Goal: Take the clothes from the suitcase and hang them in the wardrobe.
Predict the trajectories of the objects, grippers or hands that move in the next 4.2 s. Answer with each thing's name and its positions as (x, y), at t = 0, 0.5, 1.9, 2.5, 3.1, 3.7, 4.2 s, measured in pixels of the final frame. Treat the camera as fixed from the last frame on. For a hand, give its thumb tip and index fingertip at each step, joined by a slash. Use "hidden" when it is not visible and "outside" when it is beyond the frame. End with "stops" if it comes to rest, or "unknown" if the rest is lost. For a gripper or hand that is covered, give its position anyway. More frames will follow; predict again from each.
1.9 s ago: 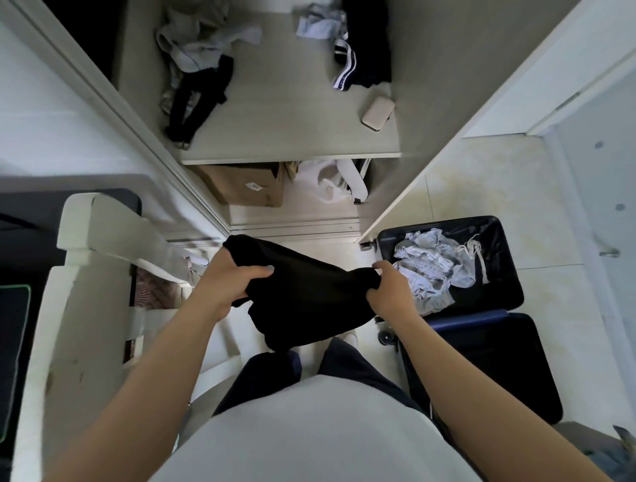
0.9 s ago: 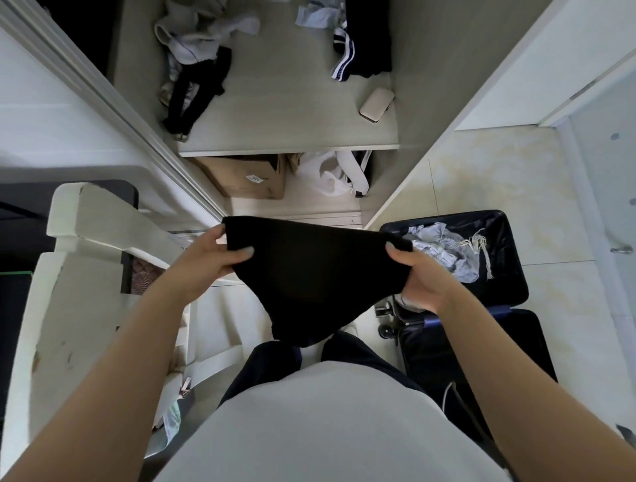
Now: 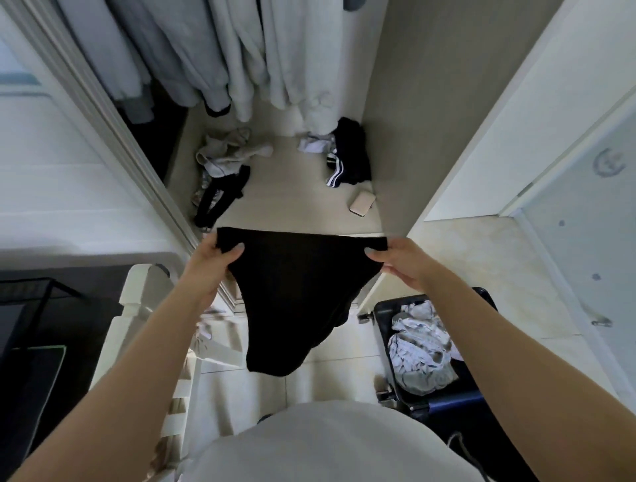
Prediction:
black trousers: (296, 290) (249, 187) outside outside outside (321, 226) (335, 268)
white wire hanger: hidden hidden hidden hidden outside (449, 173) (405, 308)
left hand: (243, 245)/(242, 232) (203, 20)/(211, 33) unknown
right hand: (363, 252)/(358, 249) (391, 116)/(411, 130) unknown

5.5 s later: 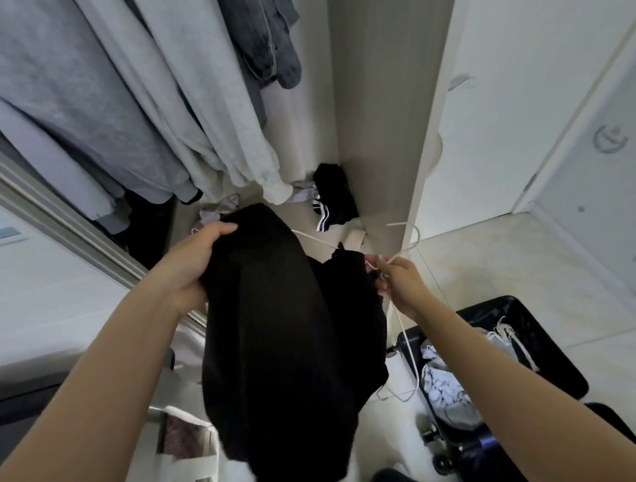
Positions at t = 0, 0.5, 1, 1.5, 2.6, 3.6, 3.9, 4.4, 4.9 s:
black trousers: (288, 343) (320, 334) (294, 324) (289, 319) (310, 355) (303, 325) (279, 306) (281, 248) (301, 319)
white wire hanger: (376, 288) (358, 279) (344, 243) (310, 222) (308, 236) (338, 244) (379, 263) (384, 293) (340, 184)
left hand: (240, 225)/(254, 234) (259, 226)/(271, 231) (250, 207)/(266, 212) (224, 206)/(238, 209) (278, 303)/(288, 307) (257, 210)/(267, 215) (227, 166)/(245, 178) (241, 130)/(251, 135) (257, 213)/(267, 216)
right hand: (377, 258)/(366, 263) (355, 253)/(342, 258) (337, 208)/(322, 213) (297, 192)/(288, 206) (316, 204)/(304, 213) (325, 214)/(316, 229) (360, 221)/(351, 234) (368, 265)/(361, 275) (351, 139)/(335, 152)

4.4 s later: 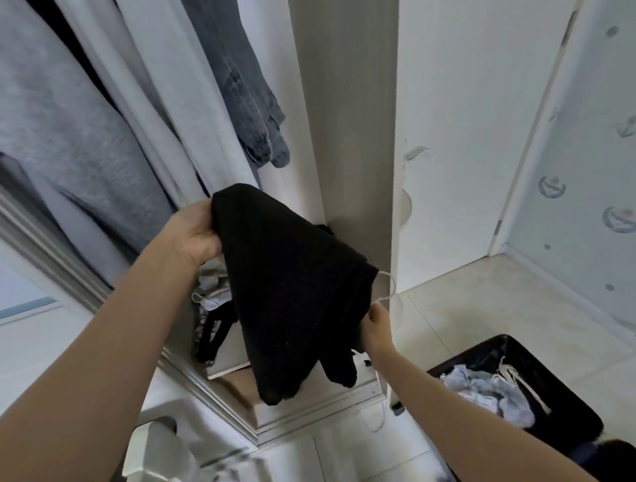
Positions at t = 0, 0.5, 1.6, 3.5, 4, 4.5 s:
black trousers: (290, 288) (309, 352) (261, 297) hidden hidden (250, 46)
white wire hanger: (378, 328) (331, 237) (233, 178) hidden hidden outside
left hand: (259, 203)/(264, 206) (269, 263)/(275, 267) (182, 175)/(201, 178) unknown
right hand: (361, 305)/(356, 314) (336, 203)/(325, 213) (220, 121)/(235, 156) unknown

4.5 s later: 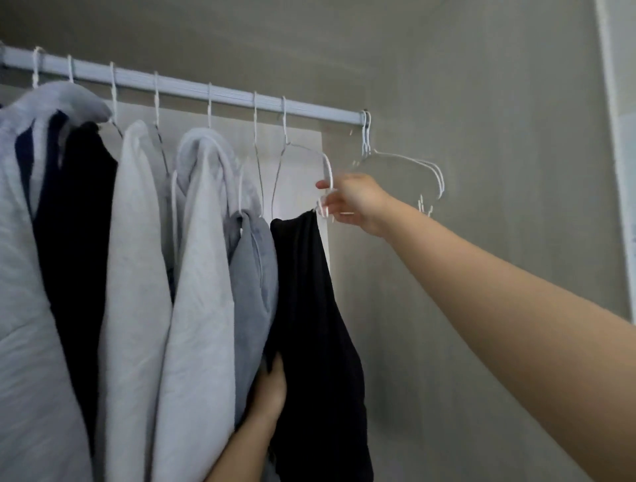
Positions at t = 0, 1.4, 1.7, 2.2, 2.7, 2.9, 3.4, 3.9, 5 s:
black trousers: (318, 348) hidden hidden hidden hidden hidden hidden hidden (362, 306)

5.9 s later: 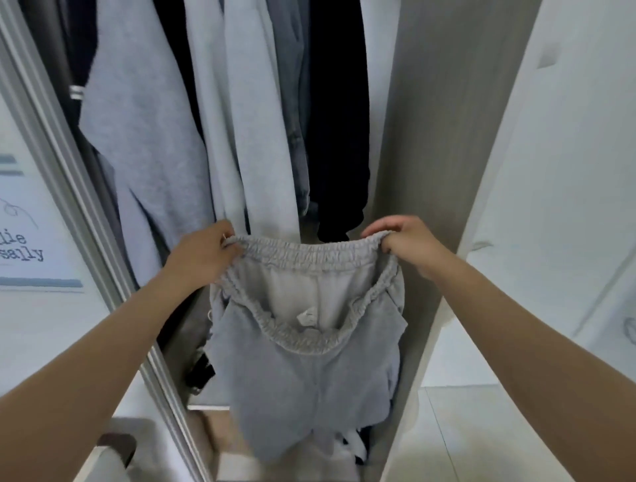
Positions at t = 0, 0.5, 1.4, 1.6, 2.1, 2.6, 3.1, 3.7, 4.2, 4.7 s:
light gray sweatpants: (308, 343) (319, 161) (280, 37) (283, 39) (268, 46) (263, 76) (278, 120) (289, 264) (236, 411) (225, 405)
white wire hanger: hidden outside outside outside outside outside outside (372, 171) (325, 368) (292, 444)
left hand: (241, 242)/(228, 248) (296, 28)/(285, 41) outside outside outside outside (289, 28)/(280, 38) (289, 154)/(281, 163) (258, 277)/(250, 284) (257, 330)/(250, 334)
right hand: (389, 246)/(363, 237) (382, 86)/(390, 84) outside outside outside outside outside (374, 147)/(388, 127) (351, 313)/(353, 323) (316, 393)/(316, 394)

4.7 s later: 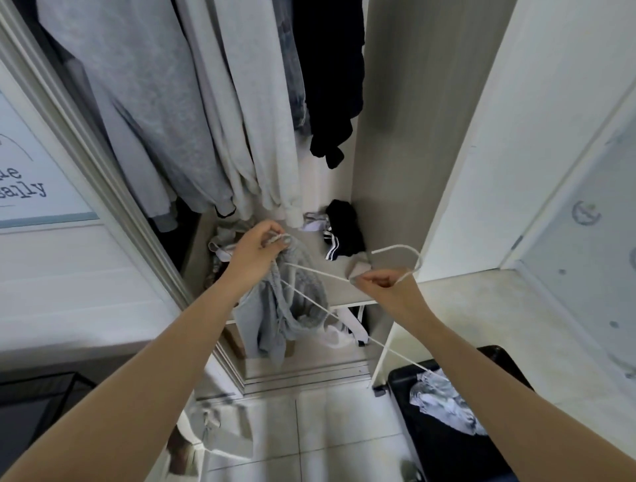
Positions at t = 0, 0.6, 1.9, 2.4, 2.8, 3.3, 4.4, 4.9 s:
light gray sweatpants: (276, 300) (319, 309) (284, 324) (284, 330) (273, 323) (312, 277) (439, 124) outside
white wire hanger: (358, 303) (352, 284) (311, 269) (282, 277) (273, 262) (305, 235) outside outside
left hand: (288, 238)/(284, 242) (297, 238)/(304, 219) (235, 253)/(240, 240) (187, 266)/(200, 258) (197, 258)/(202, 259) (235, 217)/(244, 211) (394, 41)/(390, 29) outside
right hand: (352, 279)/(352, 279) (345, 243)/(344, 244) (352, 299)/(351, 306) (386, 268)/(380, 265) (364, 274)/(368, 282) (380, 232)/(380, 245) outside outside

